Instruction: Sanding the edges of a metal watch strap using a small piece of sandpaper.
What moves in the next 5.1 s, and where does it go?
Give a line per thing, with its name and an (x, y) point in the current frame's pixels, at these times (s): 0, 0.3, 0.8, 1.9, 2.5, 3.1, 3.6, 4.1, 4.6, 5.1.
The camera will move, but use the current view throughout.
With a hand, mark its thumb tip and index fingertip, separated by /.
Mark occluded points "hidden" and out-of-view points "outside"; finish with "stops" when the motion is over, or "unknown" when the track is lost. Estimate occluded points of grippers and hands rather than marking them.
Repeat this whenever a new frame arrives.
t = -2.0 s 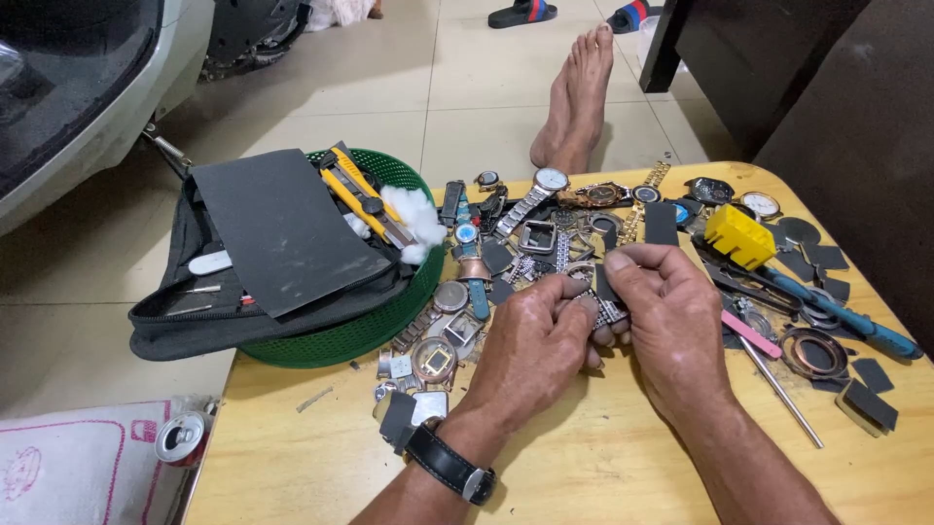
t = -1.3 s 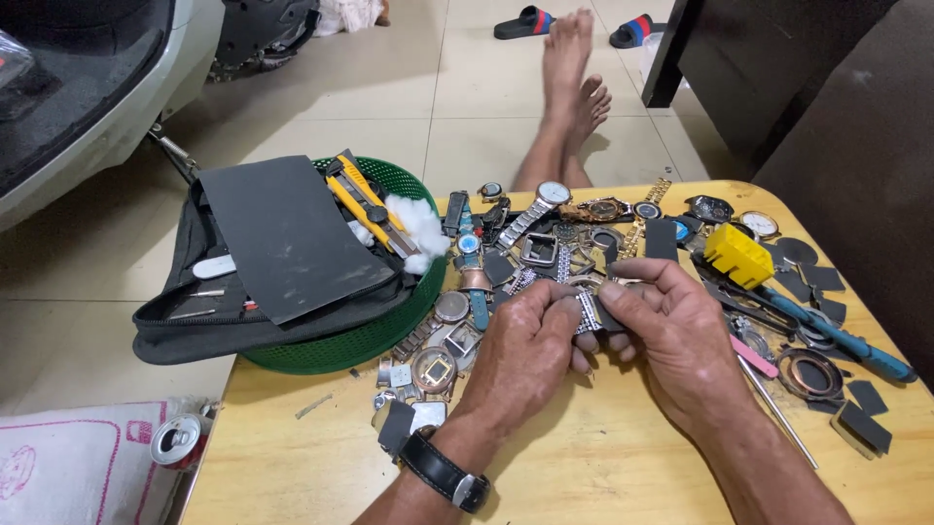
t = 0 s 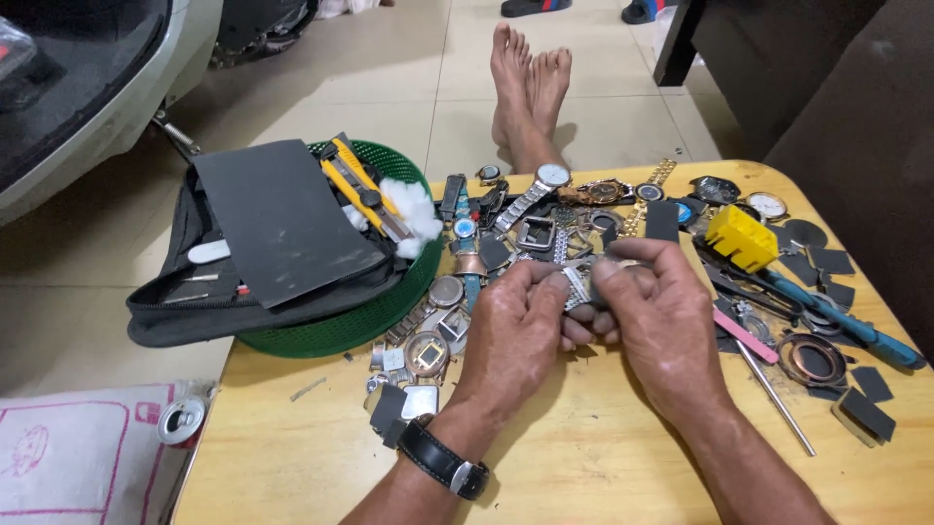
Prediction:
silver square watch case with metal strap: (581, 284) (583, 285) (583, 280) (570, 285) (576, 300) (601, 298) (590, 295) (605, 303) (598, 295) (593, 291)
small dark sandpaper piece: (600, 286) (602, 283) (617, 279) (578, 287) (578, 296) (620, 261) (584, 283) (609, 266) (601, 292) (605, 272)
left hand: (551, 282)/(566, 280) (556, 282)/(571, 280) (550, 275)/(565, 275) (552, 286)/(582, 285) (555, 287)/(566, 257) (603, 307)/(568, 252) (581, 303)/(595, 305) (575, 305)/(598, 304) (577, 301)/(584, 326) (580, 300)/(586, 312)
right hand: (603, 262)/(614, 247) (611, 261)/(619, 253) (631, 255)/(643, 249) (580, 288)/(577, 262) (582, 286)/(586, 271) (625, 261)/(646, 239) (592, 269)/(613, 245) (624, 254)/(634, 241) (610, 282)/(621, 249) (608, 275)/(631, 250)

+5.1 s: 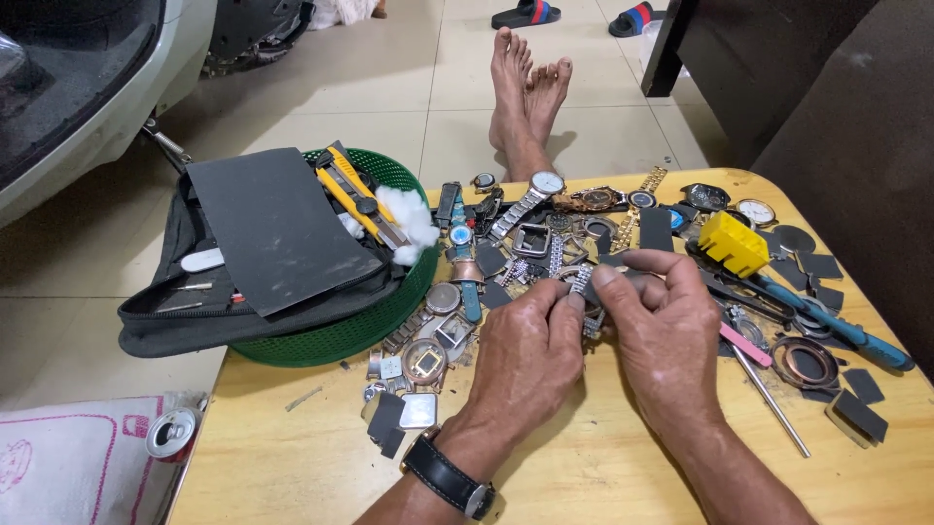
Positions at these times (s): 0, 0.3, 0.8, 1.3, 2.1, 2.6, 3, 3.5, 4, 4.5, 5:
silver square watch case with metal strap: (588, 299) (587, 298) (593, 313) (590, 298) (589, 300) (594, 320) (589, 301) (598, 324) (592, 304) (598, 320) (601, 319)
small dark sandpaper piece: (600, 280) (597, 283) (592, 297) (611, 261) (602, 284) (585, 299) (606, 269) (588, 300) (609, 266) (588, 297) (601, 293)
left hand: (575, 308)/(581, 320) (573, 303)/(579, 316) (581, 311)/(585, 332) (574, 306)/(579, 322) (574, 309)/(581, 330) (585, 311)/(584, 342) (574, 308)/(577, 323) (587, 315)/(581, 349) (577, 311)/(583, 324) (588, 316)/(581, 349) (583, 313)/(593, 322)
right hand: (603, 283)/(625, 258) (599, 289)/(623, 253) (599, 290)/(620, 256) (607, 281)/(632, 256) (601, 294)/(608, 257) (594, 291)/(614, 267) (608, 287)/(627, 256) (597, 288)/(620, 263) (609, 285)/(629, 261) (594, 292)/(604, 272) (610, 285)/(618, 266)

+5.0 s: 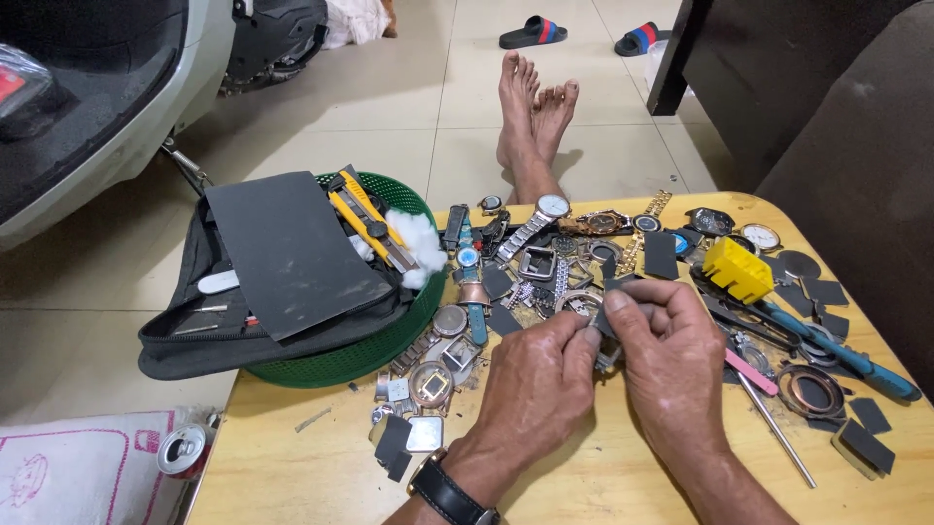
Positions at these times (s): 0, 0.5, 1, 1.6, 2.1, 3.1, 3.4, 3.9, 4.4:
silver square watch case with metal strap: (606, 344) (593, 330) (600, 350) (597, 340) (592, 330) (592, 328) (597, 334) (596, 345) (592, 337)
small dark sandpaper piece: (606, 318) (611, 297) (593, 330) (601, 325) (601, 325) (601, 314) (606, 308) (594, 334) (598, 326)
left hand: (588, 338)/(598, 347) (578, 337)/(586, 355) (585, 345)/(591, 360) (584, 339)/(594, 348) (577, 336)/(586, 342) (571, 329)/(590, 330) (573, 333)/(590, 317) (570, 336)/(595, 322) (573, 330)/(583, 324)
right hand: (614, 310)/(623, 292) (612, 315)/(624, 297) (600, 318)/(609, 304) (605, 319)/(625, 291) (602, 321)/(622, 290) (605, 302)/(615, 299) (613, 300)/(623, 290) stops

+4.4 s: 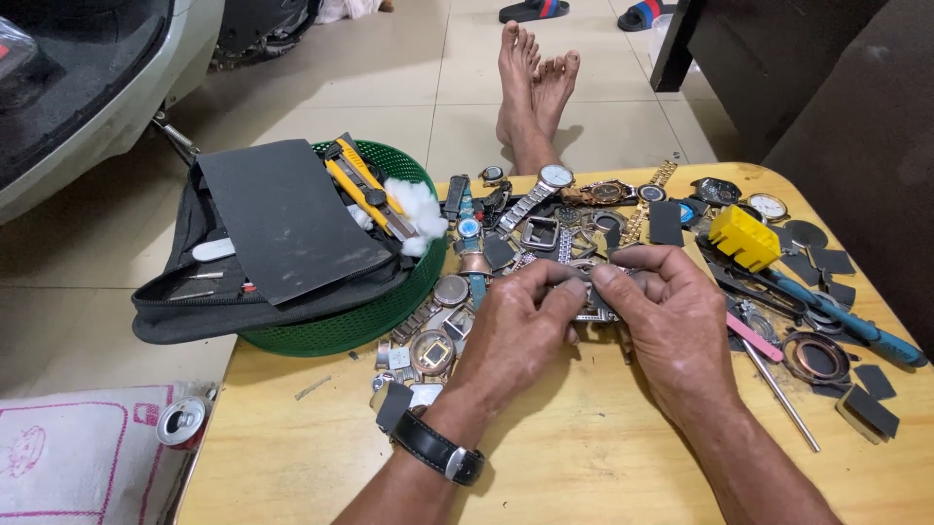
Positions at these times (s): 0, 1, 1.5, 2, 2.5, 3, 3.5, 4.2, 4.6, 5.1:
silver square watch case with metal strap: (594, 299) (578, 290) (578, 283) (589, 296) (587, 288) (589, 293) (595, 292) (600, 307) (607, 318) (602, 298)
small dark sandpaper piece: (600, 289) (587, 296) (582, 302) (596, 293) (600, 294) (604, 280) (612, 268) (602, 286) (606, 286) (613, 273)
left hand: (574, 290)/(585, 285) (561, 284)/(575, 272) (558, 280)/(560, 261) (563, 283)/(571, 266) (567, 284)/(571, 279) (572, 281)/(572, 284) (576, 283)/(578, 282) (583, 292)/(595, 297) (590, 303)/(604, 306) (578, 294)/(588, 285)
right hand: (610, 270)/(625, 256) (589, 280)/(595, 268) (585, 286)/(596, 267) (601, 278)/(607, 260) (608, 273)/(626, 251) (612, 266)/(624, 254) (618, 263)/(632, 248) (613, 265)/(631, 251) (614, 260)/(634, 247) (626, 259)/(638, 253)

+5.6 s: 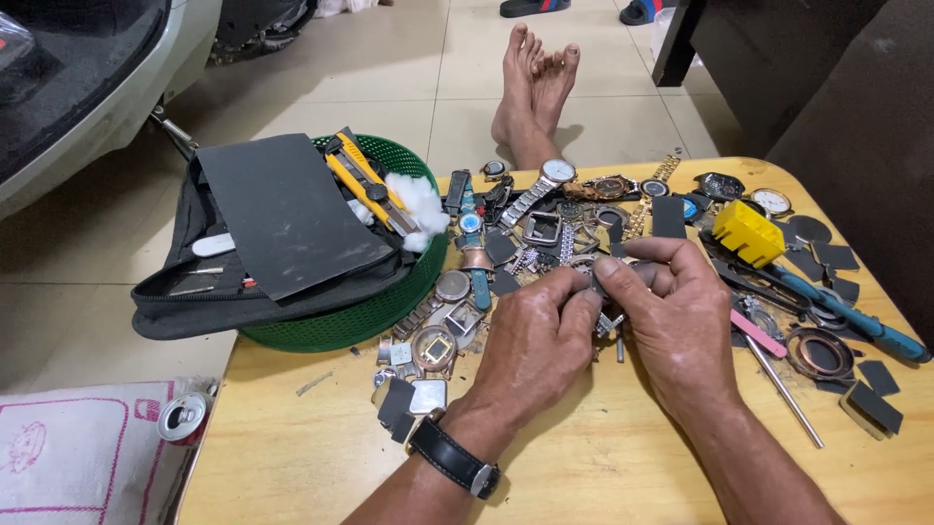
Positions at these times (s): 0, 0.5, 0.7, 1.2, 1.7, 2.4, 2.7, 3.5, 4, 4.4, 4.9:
silver square watch case with metal strap: (606, 306) (609, 300) (606, 306) (605, 295) (587, 282) (595, 288) (598, 290) (598, 289) (593, 282) (591, 296) (599, 281)
small dark sandpaper piece: (600, 281) (610, 272) (608, 286) (620, 260) (591, 292) (608, 275) (614, 267) (609, 280) (611, 286) (594, 290) (621, 267)
left hand: (584, 296)/(602, 294) (580, 292)/(598, 291) (582, 292)/(597, 292) (581, 290)/(591, 285) (564, 277)/(572, 273) (576, 280)/(583, 279) (576, 280)/(587, 275) (573, 289)/(596, 263) (568, 280)/(557, 242) (570, 283)/(560, 239) (586, 288)/(579, 258)
right hand: (609, 260)/(634, 247) (626, 260)/(647, 247) (620, 262)/(643, 247) (628, 257)/(646, 246) (610, 270)/(633, 240) (622, 260)/(636, 246) (625, 257)/(640, 244) (619, 261)/(643, 238) (619, 265)/(634, 241) (604, 270)/(620, 249) (630, 257)/(646, 241)

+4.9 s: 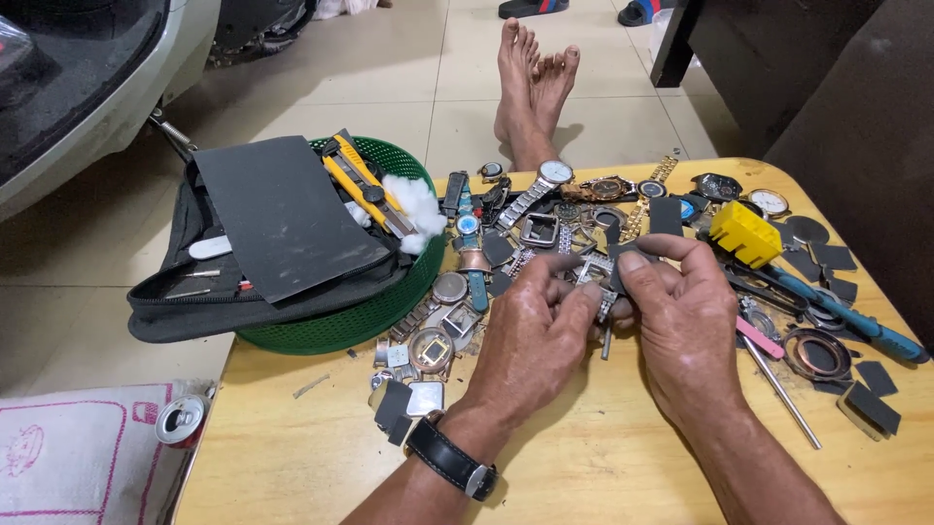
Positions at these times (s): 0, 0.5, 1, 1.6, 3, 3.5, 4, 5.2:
silver square watch case with metal strap: (597, 283) (594, 295) (604, 300) (602, 300) (600, 286) (603, 295) (590, 295) (593, 278)
small dark sandpaper piece: (619, 268) (601, 288) (614, 280) (614, 275) (615, 272) (612, 267) (591, 283) (616, 271)
left hand: (584, 290)/(577, 260) (578, 288)/(590, 275) (583, 297)/(600, 290) (580, 293)/(591, 283) (572, 287)/(584, 269) (574, 295)/(577, 253) (575, 301)/(565, 243) (571, 289)/(578, 260)
right hand: (628, 258)/(644, 243) (607, 263)/(635, 242) (621, 265)/(636, 245) (629, 260)/(644, 247) (626, 259)/(633, 253) (616, 262)/(633, 254) (599, 272)/(624, 255) (618, 262)/(633, 244)

